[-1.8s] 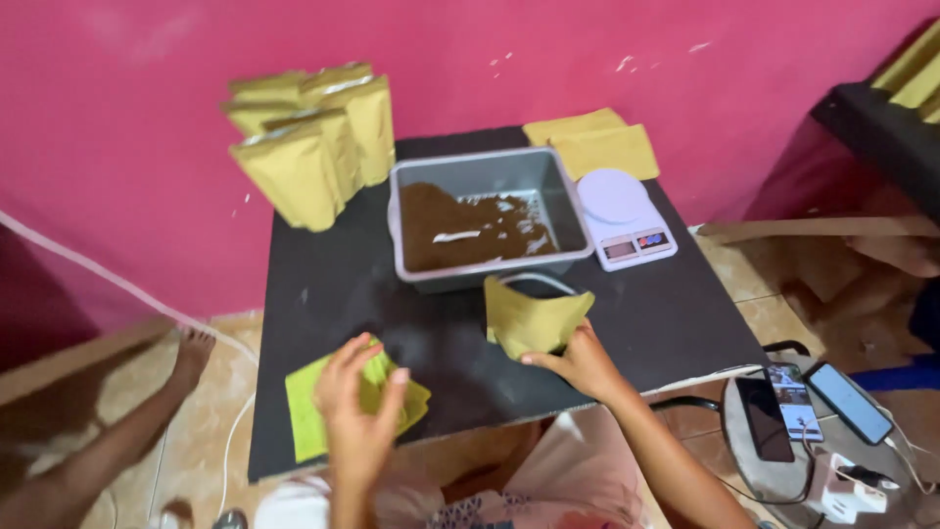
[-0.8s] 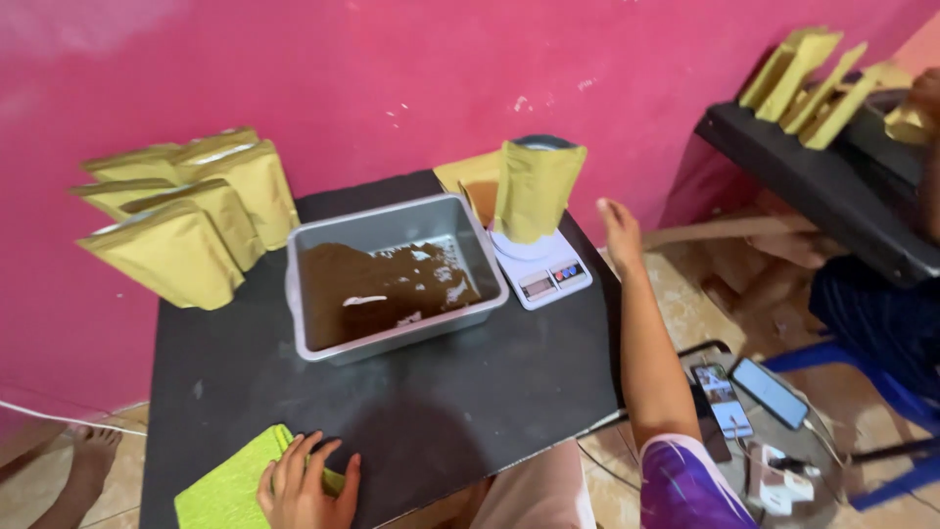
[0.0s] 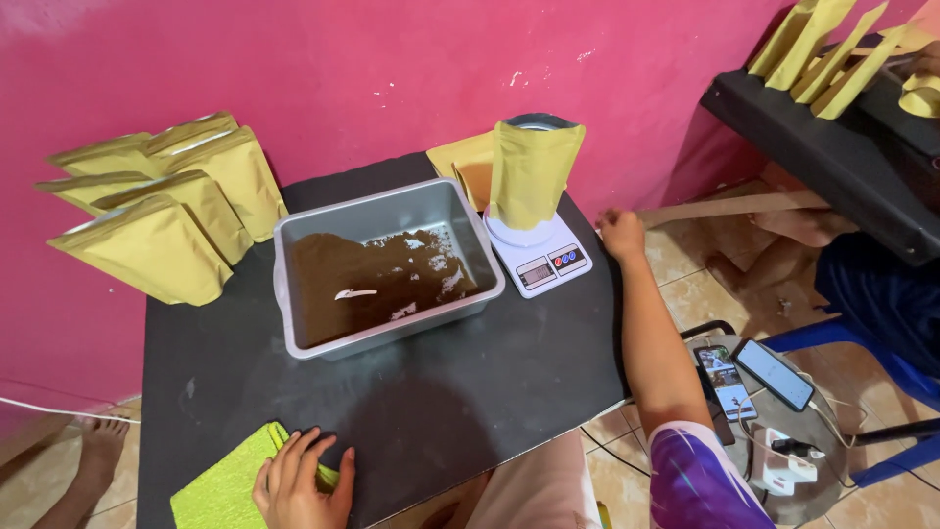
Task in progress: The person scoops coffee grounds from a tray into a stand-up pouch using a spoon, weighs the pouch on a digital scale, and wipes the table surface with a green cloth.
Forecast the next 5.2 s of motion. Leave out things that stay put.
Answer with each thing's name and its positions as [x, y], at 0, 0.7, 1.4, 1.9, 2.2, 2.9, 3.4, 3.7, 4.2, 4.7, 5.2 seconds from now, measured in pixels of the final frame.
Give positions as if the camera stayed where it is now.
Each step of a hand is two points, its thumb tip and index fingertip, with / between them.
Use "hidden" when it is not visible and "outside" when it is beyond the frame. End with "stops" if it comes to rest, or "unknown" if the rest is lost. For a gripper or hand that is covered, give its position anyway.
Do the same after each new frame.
open yellow stand-up pouch: [532, 172] [532, 174] [436, 395] [338, 440] [193, 415] [221, 327] [272, 332] stops
white plastic spoon: [355, 294] [355, 294] [355, 294] [355, 294] [355, 294] [350, 324] [365, 291] [372, 282] [380, 236] [315, 298] [368, 309]
left hand: [349, 456]/[332, 444] [349, 457]/[332, 443] outside/[345, 412] outside/[289, 385] [281, 413]/[115, 406] [267, 344]/[164, 308] [307, 357]/[238, 297] [319, 361]/[241, 300] [310, 353]/[249, 307] [310, 358]/[237, 304] [308, 353]/[236, 303]
right hand: [601, 220]/[601, 217] [559, 202]/[557, 192] [458, 350]/[450, 351] [367, 412]/[359, 420] [386, 306]/[390, 305] [350, 342]/[339, 335] [361, 292]/[355, 296] [371, 276]/[366, 276] [388, 219]/[385, 220] [321, 302]/[313, 298] [370, 302]/[366, 304]

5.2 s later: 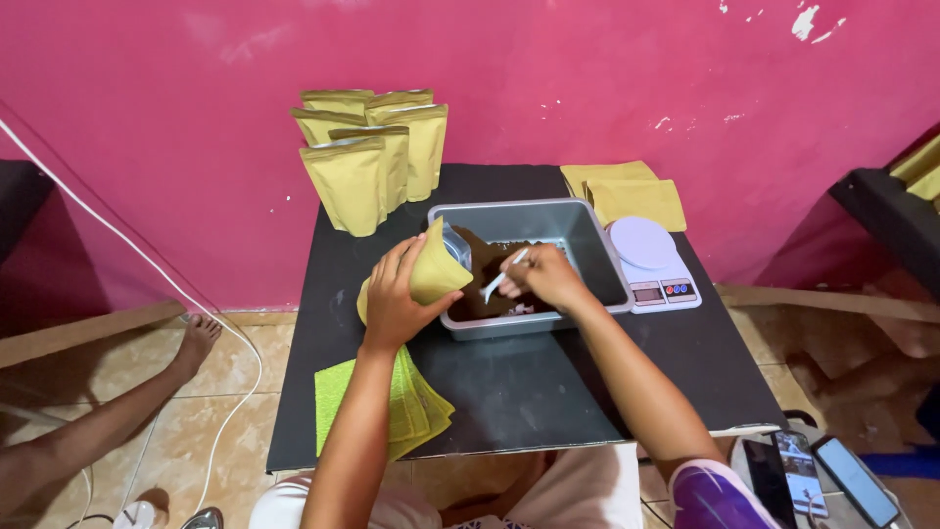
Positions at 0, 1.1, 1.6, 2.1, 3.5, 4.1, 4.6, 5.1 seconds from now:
white plastic spoon: [501, 278] [513, 254] [519, 215] [527, 226] [530, 228] [496, 227] [493, 286] [524, 250]
right hand: [513, 269]/[506, 271] [531, 242]/[526, 242] [542, 202]/[535, 201] [543, 222]/[538, 220] [550, 217]/[548, 215] [518, 232]/[511, 227] [497, 288]/[491, 288] [538, 242]/[531, 244]

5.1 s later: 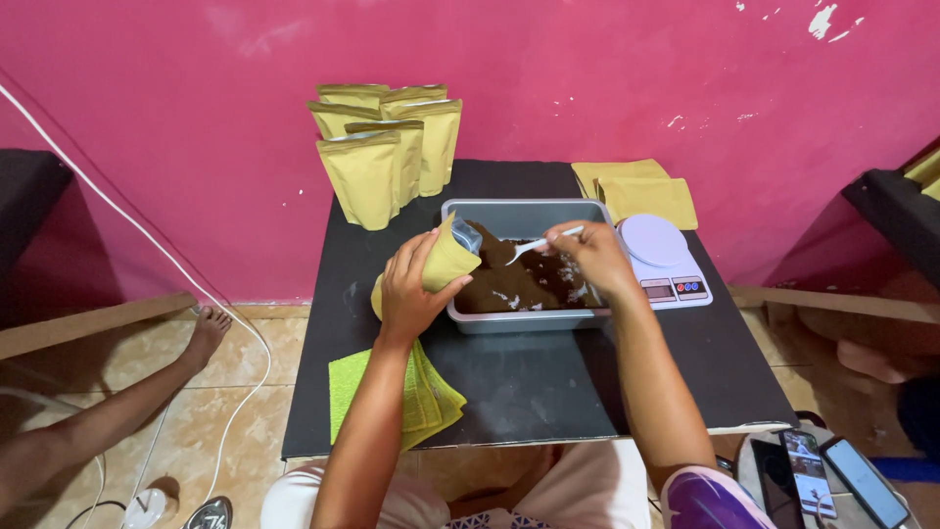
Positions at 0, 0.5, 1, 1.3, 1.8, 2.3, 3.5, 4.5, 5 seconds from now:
open yellow stand-up pouch: [444, 259] [447, 259] [399, 248] [410, 248] stops
white plastic spoon: [536, 244] [491, 231] [505, 273] [508, 290] [508, 290] [508, 290] [562, 239] [582, 287] [582, 287]
left hand: [472, 276]/[437, 230] [473, 277]/[438, 230] [427, 253]/[372, 231] [449, 267]/[384, 225] [452, 264]/[392, 225] stops
right hand: [552, 236]/[545, 237] [509, 231]/[501, 225] [508, 281]/[512, 243] [528, 340]/[536, 294] [530, 284]/[531, 281] [498, 277]/[502, 273] [558, 229]/[564, 227] [562, 274]/[561, 263] [572, 257]/[574, 248]

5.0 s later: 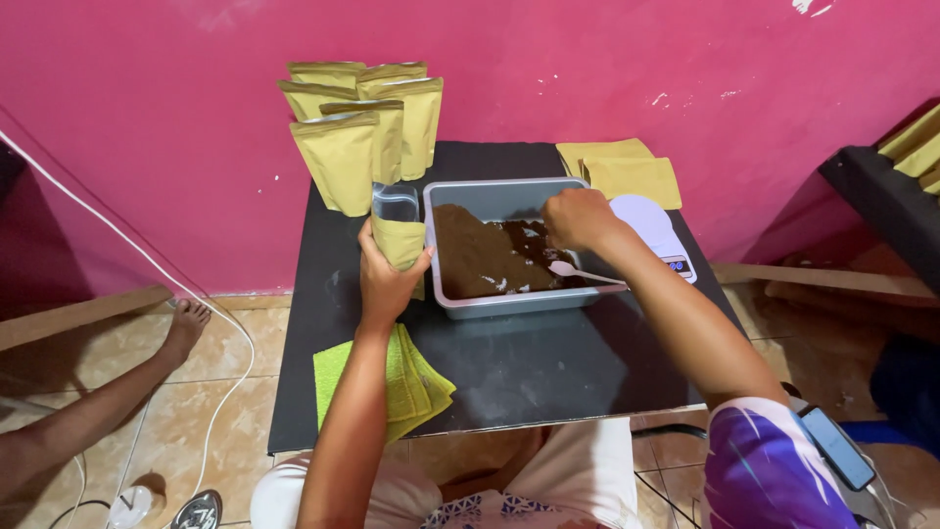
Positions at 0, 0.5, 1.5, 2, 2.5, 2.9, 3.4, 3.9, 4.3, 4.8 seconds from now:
open yellow stand-up pouch: [398, 232] [397, 230] [396, 232] [393, 229] [435, 242] [477, 259] [489, 245] [509, 254] [498, 262] [502, 263]
white plastic spoon: [582, 273] [582, 273] [459, 202] [473, 153] stops
gray tray of coffee grounds: [519, 245] [519, 245] [519, 245] [518, 220] [522, 187] stops
left hand: [437, 246]/[377, 212] [436, 245]/[377, 211] [432, 248]/[374, 212] [438, 242]/[375, 211] [477, 270]/[418, 215] [493, 301]/[460, 224] [466, 275]/[454, 229] [470, 285]/[447, 278] [506, 340]/[482, 259] [486, 309]/[479, 266]
right hand: [559, 239]/[560, 230] [590, 270]/[589, 258] [468, 212]/[460, 179] [509, 278]/[502, 255] [536, 205]/[549, 189] [452, 326]/[477, 250] [484, 294]/[499, 265] [505, 307]/[514, 275] [538, 289]/[524, 270] [567, 176]/[578, 170]

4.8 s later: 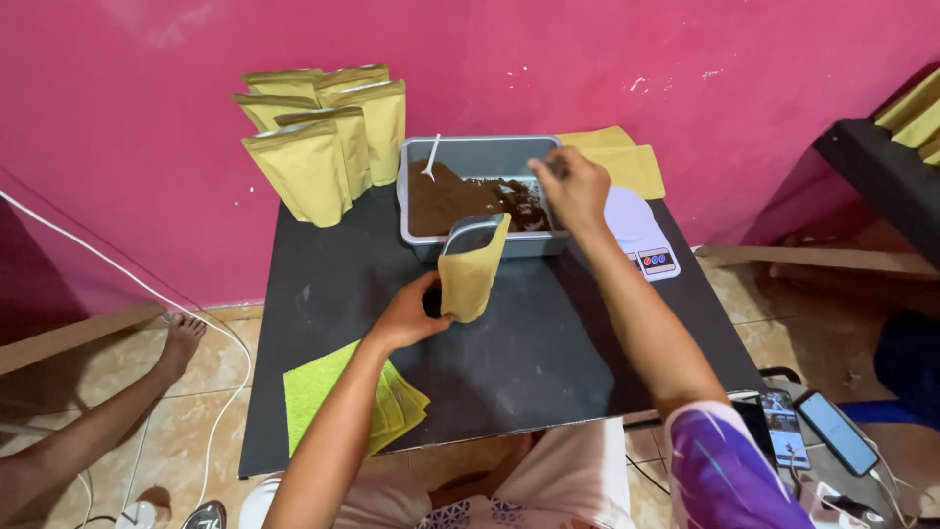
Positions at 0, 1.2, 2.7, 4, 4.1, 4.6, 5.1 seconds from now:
open yellow stand-up pouch: [470, 270] [544, 238] [482, 281] [466, 287] [474, 281] stops
left hand: [454, 320]/[447, 274] [422, 291]/[426, 260] [438, 311]/[449, 281] [452, 326]/[453, 283] [449, 318]/[445, 269] [434, 294]/[427, 277] [463, 335]/[459, 281]
right hand: [532, 176]/[542, 168] [486, 301]/[498, 260] [474, 329]/[476, 288] [472, 337]/[470, 305] [474, 325]/[476, 297] [477, 322]/[478, 300] [480, 327]/[478, 266]

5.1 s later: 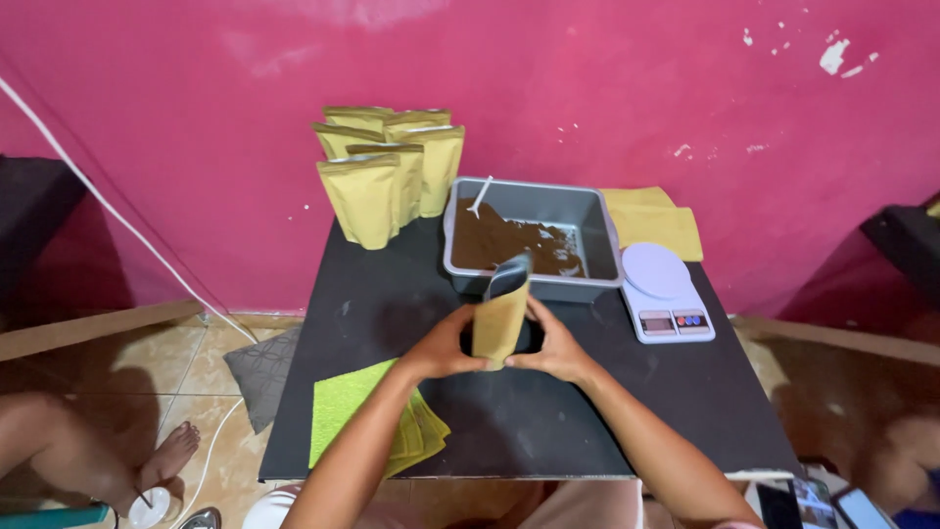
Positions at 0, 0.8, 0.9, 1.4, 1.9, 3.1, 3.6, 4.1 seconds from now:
open yellow stand-up pouch: [501, 314] [513, 310] [512, 297] [501, 329] [525, 320] [682, 231] [682, 231] [693, 219]
left hand: [489, 370]/[490, 317] [472, 347]/[465, 332] [484, 364]/[477, 323] [474, 361]/[480, 312] [468, 349]/[480, 308] [464, 343]/[476, 321] [466, 341]/[475, 320] [466, 336]/[475, 316]
right hand: [506, 365]/[510, 305] [505, 354]/[514, 329] [508, 358]/[512, 325] [504, 377]/[501, 330] [524, 364]/[529, 334] [726, 311]/[734, 311] [727, 314]/[717, 307] [642, 222]/[746, 227]

